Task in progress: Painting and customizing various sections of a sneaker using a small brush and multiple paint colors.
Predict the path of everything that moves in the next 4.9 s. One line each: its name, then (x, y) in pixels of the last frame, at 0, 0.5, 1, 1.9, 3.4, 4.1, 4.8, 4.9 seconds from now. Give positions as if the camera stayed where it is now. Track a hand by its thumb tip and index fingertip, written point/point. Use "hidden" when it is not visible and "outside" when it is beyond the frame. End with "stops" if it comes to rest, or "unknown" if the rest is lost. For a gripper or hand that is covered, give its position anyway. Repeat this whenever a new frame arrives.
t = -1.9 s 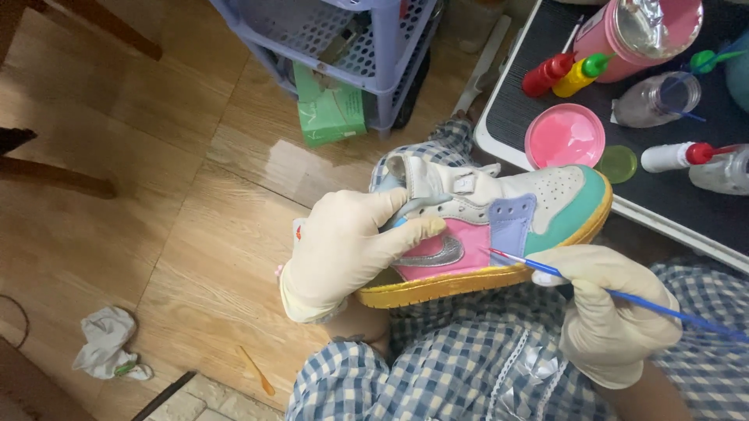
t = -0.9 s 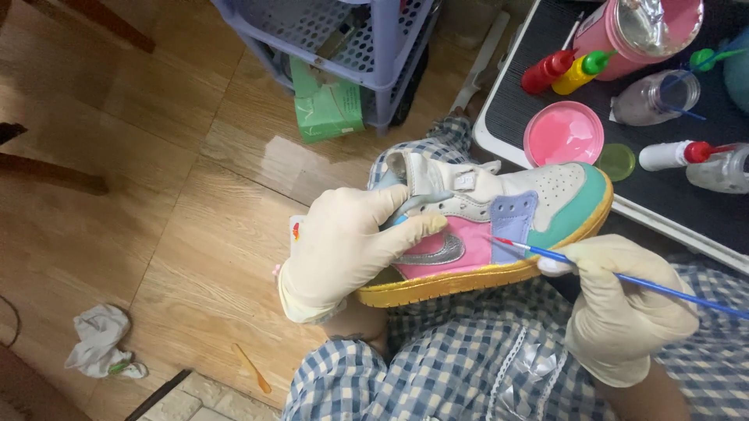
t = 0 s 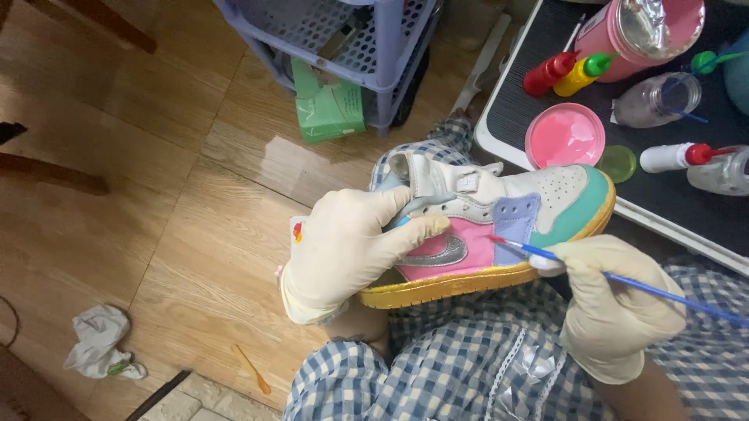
thin blue paintbrush: (624, 281) (624, 280) (626, 270) (624, 275) (620, 290) (622, 298) (579, 334) (581, 335)
right hand: (576, 245)/(567, 250) (576, 243)/(563, 252) (574, 239)/(571, 244) (577, 234)/(571, 243) (577, 241)/(561, 256) (583, 251)/(568, 260) (552, 303)/(548, 291) (551, 309)/(550, 290)

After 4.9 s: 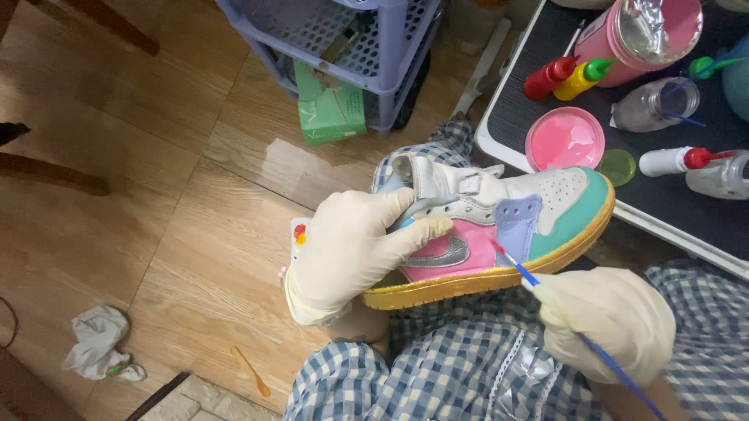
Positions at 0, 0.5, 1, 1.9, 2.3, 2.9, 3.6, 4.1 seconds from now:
thin blue paintbrush: (580, 336) (592, 326) (602, 330) (585, 327) (582, 328) (592, 328) (600, 325) (605, 321)
right hand: (550, 310)/(549, 291) (559, 296)/(551, 289) (563, 299)/(558, 292) (548, 299)/(541, 294) (543, 290)/(533, 284) (539, 283)/(532, 277) (555, 292)/(544, 285) (556, 278)/(545, 274)

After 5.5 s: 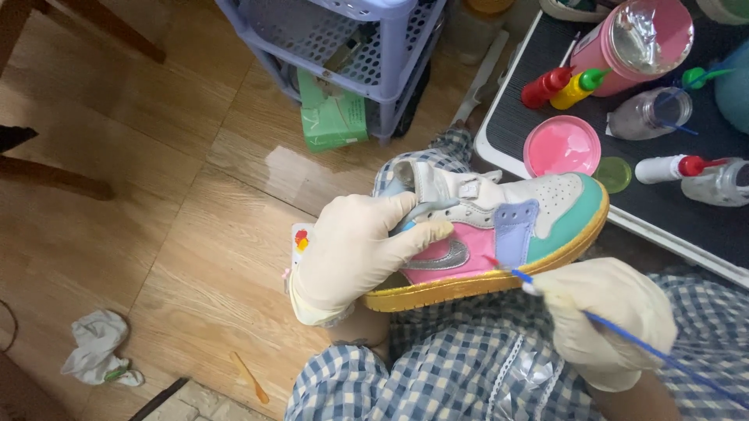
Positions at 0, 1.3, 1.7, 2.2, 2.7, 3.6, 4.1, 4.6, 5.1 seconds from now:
multicolored sneaker: (482, 232) (481, 239) (481, 241) (484, 240) (484, 238) (487, 238) (476, 247) (483, 244) (474, 240)
thin blue paintbrush: (609, 326) (595, 329) (600, 331) (603, 330) (603, 332) (610, 332) (598, 335) (698, 363) outside
left hand: (444, 226)/(391, 236) (442, 221)/(385, 236) (444, 221)/(394, 238) (441, 223)/(385, 238) (441, 222)/(385, 235) (442, 220)/(393, 240) (440, 222)/(394, 240) (446, 233)/(424, 216) (444, 224)/(429, 223)
right hand: (548, 281)/(537, 289) (540, 289)/(538, 281) (543, 291)/(537, 285) (546, 293)/(540, 285) (551, 289)/(543, 283) (554, 291)/(546, 281) (540, 299)/(548, 286) (638, 312)/(600, 301) outside

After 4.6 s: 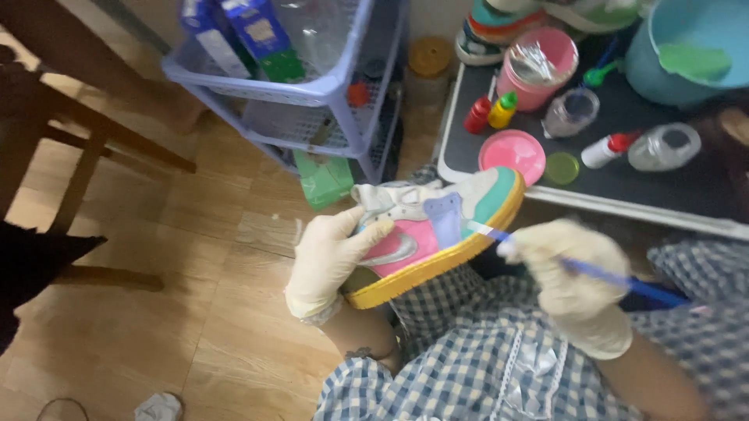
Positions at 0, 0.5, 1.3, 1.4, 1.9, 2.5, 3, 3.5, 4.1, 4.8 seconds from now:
thin blue paintbrush: (583, 268) outside outside (691, 214) (568, 187) (569, 184) (567, 181) (568, 183) (568, 179) (568, 166)
right hand: (525, 240)/(510, 245) outside outside/(737, 194) (676, 215)/(654, 199) (537, 197)/(557, 182) (555, 190)/(558, 178) (555, 183)/(557, 172) (552, 186)/(557, 175) (543, 189)/(557, 169) (563, 161)/(554, 156)

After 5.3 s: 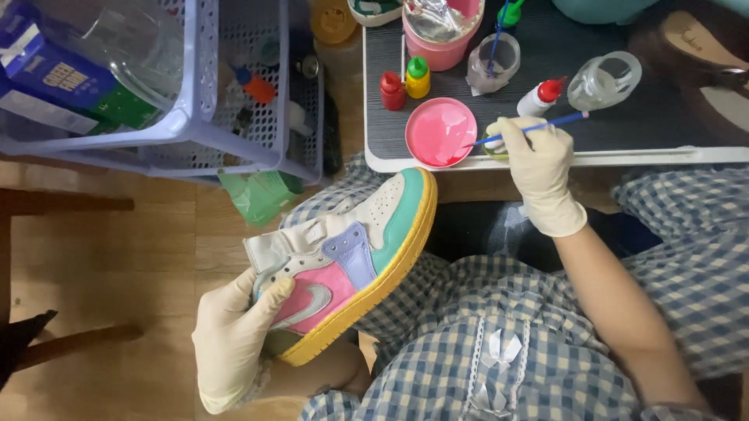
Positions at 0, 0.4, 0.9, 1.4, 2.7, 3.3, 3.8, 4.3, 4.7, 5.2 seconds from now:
multicolored sneaker: (342, 263) (342, 266) (342, 267) (343, 266) (421, 306) (421, 324) stops
thin blue paintbrush: (524, 130) (505, 114) (495, 118) (504, 116) (679, 115) (652, 104) (642, 100) (607, 96) (593, 82) (574, 77)
left hand: (289, 277)/(289, 262) (286, 283)/(285, 267) (284, 285)/(283, 267) (285, 285)/(284, 268) (396, 325)/(391, 347) (395, 360)/(392, 356) (345, 332)/(323, 344) (447, 213)/(432, 191) (458, 172)/(407, 119) (469, 167)/(407, 107)
right hand: (501, 120)/(497, 129) (482, 113)/(483, 124) (477, 114)/(483, 123) (481, 115)/(485, 126) (640, 114)/(657, 96) (604, 111)/(639, 86) (602, 112)/(629, 89) (561, 110)/(596, 74) (547, 98)/(592, 58) (540, 102)/(563, 61)

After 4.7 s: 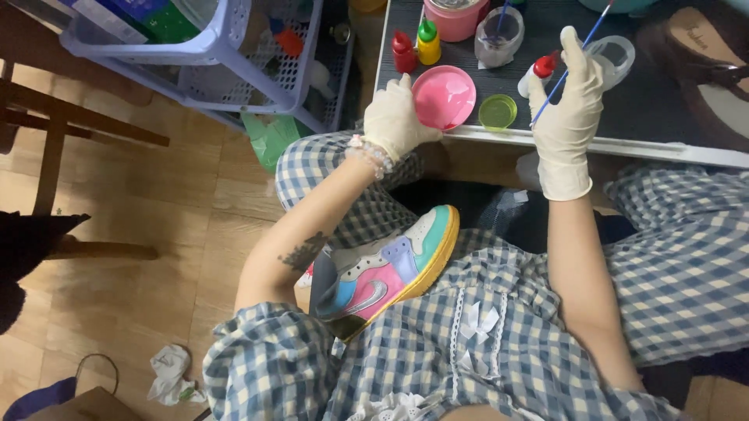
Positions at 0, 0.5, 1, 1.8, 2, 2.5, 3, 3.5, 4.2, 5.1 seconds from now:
thin blue paintbrush: (572, 61) (562, 58) (572, 59) (523, 61) (577, 47) (595, 67) (589, 73) (569, 74) stops
small white bottle: (530, 83) (530, 83) (532, 89) (468, 95) (469, 86) (451, 77) (455, 74) (457, 79) (459, 97) (459, 99)
red nozzle cap: (544, 66) (544, 66) (549, 73) (492, 76) (534, 58) (561, 75) (557, 79) (544, 88) stops
left hand: (447, 137)/(409, 83) (460, 137)/(413, 73) (450, 133)/(428, 63) (477, 118)/(482, 85) (472, 109)/(477, 74) (450, 87)/(455, 55) (450, 78)/(458, 53) (448, 79)/(462, 56) (447, 93)/(472, 76) (441, 101)/(466, 79)
right hand: (534, 75)/(569, 35) (532, 81)/(551, 40) (537, 78)/(561, 46) (471, 88)/(497, 48) (510, 73)/(546, 34) (542, 79)/(573, 56) (539, 80)/(567, 61) (529, 92)/(549, 73) stops

